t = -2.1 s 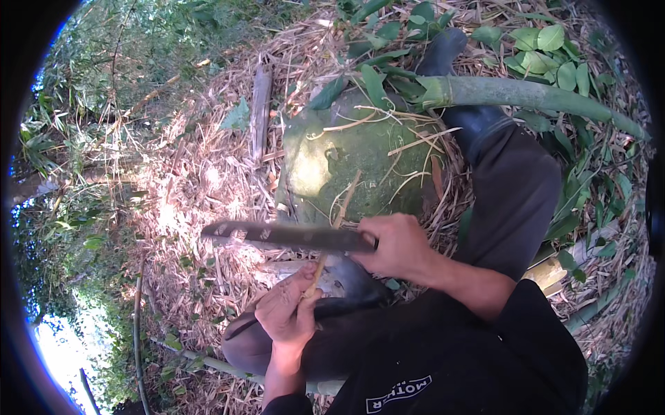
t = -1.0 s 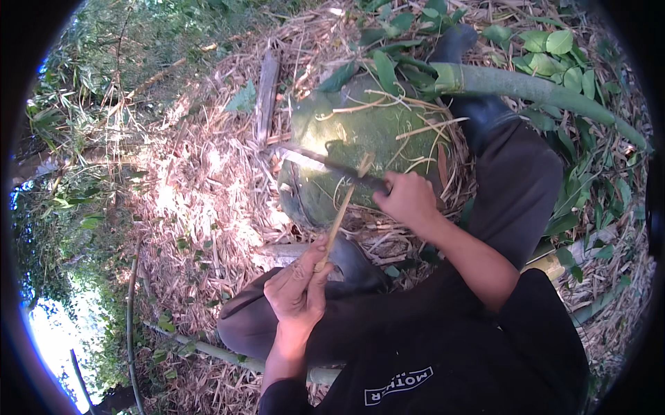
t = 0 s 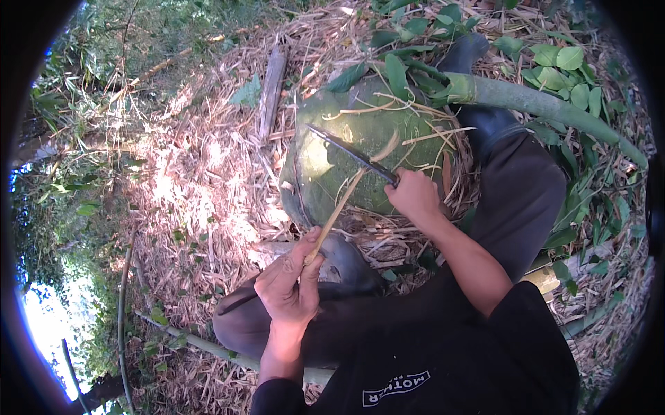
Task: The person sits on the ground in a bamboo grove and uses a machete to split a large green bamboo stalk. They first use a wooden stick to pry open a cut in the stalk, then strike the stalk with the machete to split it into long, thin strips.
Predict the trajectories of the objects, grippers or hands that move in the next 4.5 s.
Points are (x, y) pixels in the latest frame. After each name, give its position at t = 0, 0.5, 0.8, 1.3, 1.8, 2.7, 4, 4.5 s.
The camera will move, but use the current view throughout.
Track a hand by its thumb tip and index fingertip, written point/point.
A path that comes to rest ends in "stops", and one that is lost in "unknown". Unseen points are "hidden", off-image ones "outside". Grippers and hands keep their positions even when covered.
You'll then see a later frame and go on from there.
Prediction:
machete with holes in the blade: (362, 161) (304, 216) (325, 194) (344, 168) (338, 179) (350, 162) (351, 156) (358, 142)
thin pale bamboo strip: (337, 212) (325, 208) (326, 209) (327, 204) (315, 210) (308, 193) (312, 197) (303, 179)
left hand: (319, 253)/(311, 237) (295, 248)/(288, 235) (296, 246)/(290, 232) (296, 241)/(291, 227) (287, 241)/(280, 226) (282, 214)/(278, 197) (276, 205)/(268, 230) (292, 170)/(275, 186)
right hand: (388, 187)/(398, 183) (361, 226)/(369, 214) (371, 217)/(380, 210) (377, 195)/(386, 188) (372, 209)/(383, 199) (379, 196)/(390, 191) (379, 200)/(387, 195) (381, 207)/(372, 194)

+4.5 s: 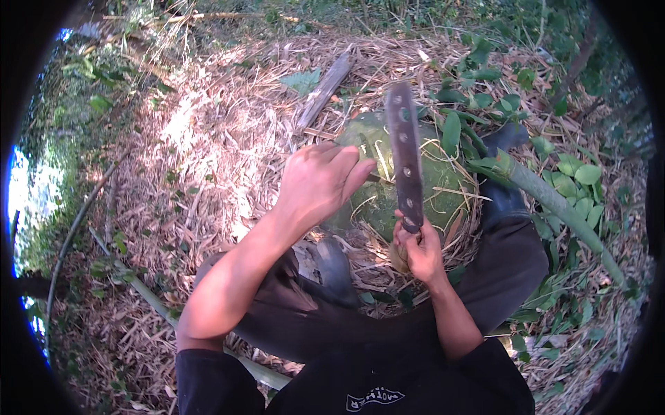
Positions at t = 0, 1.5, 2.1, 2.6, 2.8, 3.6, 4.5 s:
machete with holes in the blade: (406, 171) (432, 159) (406, 159) (398, 157) (395, 170) (398, 170) (403, 174)
thin pale bamboo strip: (372, 176) hidden hidden hidden (379, 179) (399, 182) (375, 176)
left hand: (368, 165)/(343, 171) (394, 178)/(365, 176) (397, 183)/(366, 180) (383, 171)/(357, 169) (377, 175)/(350, 176) (391, 181)/(364, 180) (366, 159)/(345, 163)
right hand: (401, 231)/(397, 218) (416, 225)/(417, 220) (404, 217)/(406, 213) (404, 212)/(409, 211) (405, 221)/(410, 218) (405, 209)/(413, 204) (409, 212)/(417, 210)

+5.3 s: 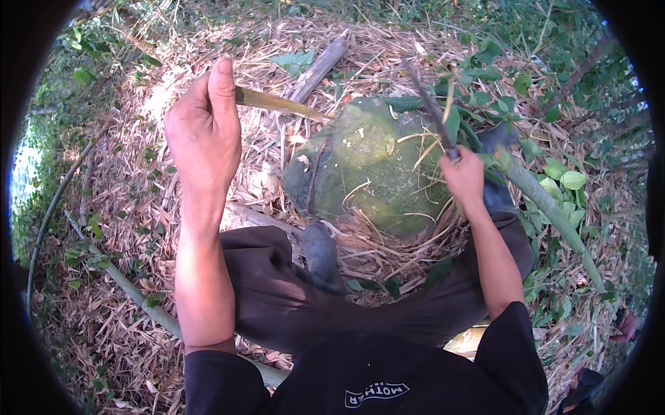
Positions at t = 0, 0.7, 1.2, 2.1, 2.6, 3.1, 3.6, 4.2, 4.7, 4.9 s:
machete with holes in the blade: (436, 116) (465, 116) (461, 117) (465, 141) (412, 183) (471, 148) (480, 164) (379, 158) (384, 182) (384, 175)
thin pale bamboo strip: (275, 104) (325, 123) (412, 116) (345, 93) (265, 54) (271, 53) (358, 116) (384, 176) (390, 182) (394, 187)
left hand: (225, 61)/(232, 102) (336, 121)/(302, 141) (402, 208)/(382, 203) (308, 55)/(310, 87) (171, 73)/(197, 76) (169, 74)/(183, 74) (312, 80)/(319, 120) (368, 181)/(346, 175) (356, 189)/(342, 184) (364, 200)/(350, 195)
right hand: (445, 157)/(450, 157) (447, 158)/(443, 163) (434, 209)/(429, 203) (445, 216)/(436, 211) (433, 219)/(436, 222) (468, 185)/(468, 192) (471, 198)/(470, 203) (394, 221)/(401, 215) (400, 215)/(406, 213) (399, 222)/(405, 219)

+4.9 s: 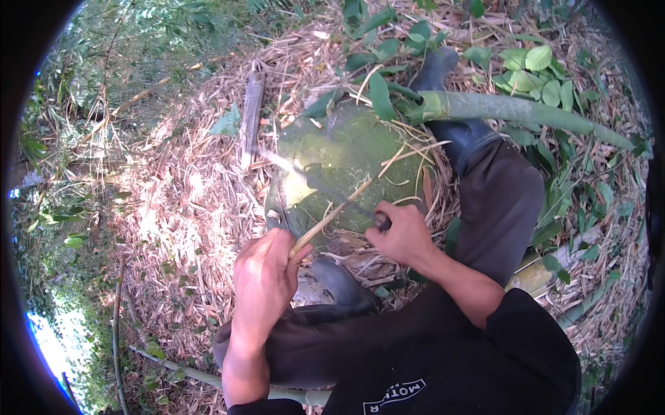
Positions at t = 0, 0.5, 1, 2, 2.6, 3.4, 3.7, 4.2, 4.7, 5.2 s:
machete with holes in the blade: (335, 194) (348, 183) (343, 189) (358, 173) (338, 215) (349, 187) (344, 198) (341, 202) (357, 186) (346, 202)
thin pale bamboo strip: (327, 218) (337, 222) (340, 230) (337, 229) (345, 241) (353, 239) (354, 250) (342, 243) (330, 232) (337, 242)
left hand: (306, 247)/(288, 253) (309, 253)/(292, 260) (323, 257)/(306, 264) (316, 256)/(301, 262) (315, 278)/(316, 265) (332, 282)/(327, 270) (346, 290)/(337, 271) (332, 279)/(325, 257) (300, 269)/(301, 250) (322, 275)/(314, 264)
right hand: (373, 228)/(380, 221) (375, 225)/(382, 216) (378, 221)/(385, 212) (383, 205)/(392, 196) (378, 234)/(384, 226) (381, 214)/(390, 206) (378, 220)/(386, 210) (376, 222)/(384, 210) (383, 222)/(391, 213) (378, 226)/(384, 216)

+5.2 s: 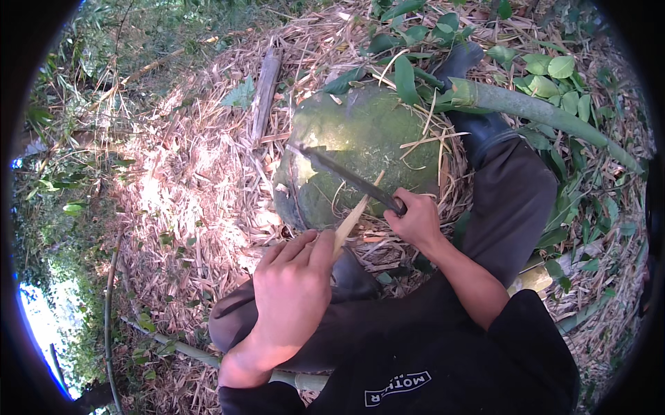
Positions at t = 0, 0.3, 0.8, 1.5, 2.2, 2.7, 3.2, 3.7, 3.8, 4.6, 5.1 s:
machete with holes in the blade: (359, 182) (356, 169) (360, 182) (376, 158) (372, 157) (361, 160) (333, 204) (352, 186) (338, 206) (350, 183) (345, 182)
thin pale bamboo strip: (352, 218) (340, 209) (348, 214) (341, 208) (338, 198) (332, 213) (350, 215) (356, 217) (358, 212) (335, 207) (334, 204)
left hand: (333, 252)/(326, 240) (319, 238)/(303, 254) (326, 246)/(318, 249) (319, 236)/(303, 251) (306, 218)/(296, 214) (312, 234)/(289, 241) (330, 247)/(312, 264) (344, 249)/(324, 268) (341, 248)/(323, 268) (303, 228)/(296, 246) (302, 224)/(293, 242)
right hand: (389, 209)/(395, 200) (385, 209)/(394, 202) (389, 213)/(394, 205) (396, 196)/(403, 191) (392, 196)/(399, 188) (387, 197)/(394, 190) (375, 224)/(383, 215) (387, 217)/(393, 209) (385, 221)/(392, 212) (376, 216)/(385, 204) (376, 216)/(386, 204)

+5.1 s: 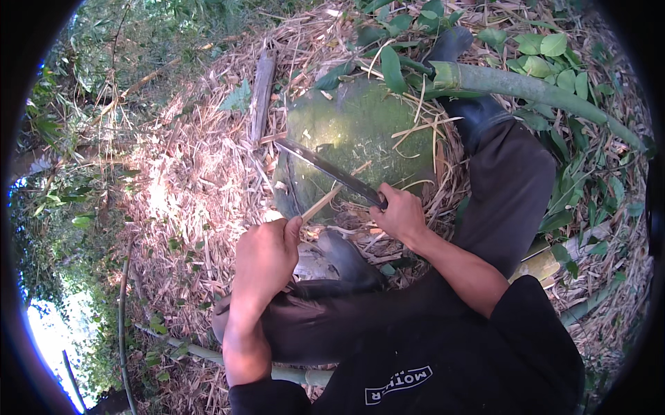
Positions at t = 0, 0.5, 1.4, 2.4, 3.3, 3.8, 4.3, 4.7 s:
machete with holes in the blade: (341, 177) (346, 163) (377, 137) (366, 150) (374, 139) (365, 150) (370, 145) (382, 132)
thin pale bamboo strip: (326, 199) (327, 191) (356, 176) (360, 163) (358, 165) (363, 170) stops
left hand: (295, 221)/(289, 239) (292, 207)/(290, 233) (325, 199)/(322, 213) (333, 195)/(335, 208) (341, 198)/(334, 202) (346, 200)/(341, 208) (345, 195)/(340, 205) (348, 189)/(342, 198)
right hand: (374, 209)/(383, 197) (379, 196)/(387, 185) (399, 177)/(408, 171) (395, 179)/(402, 170) (401, 177)/(408, 171) (394, 180)/(400, 170) (397, 177)/(404, 166) (404, 172)/(413, 171)

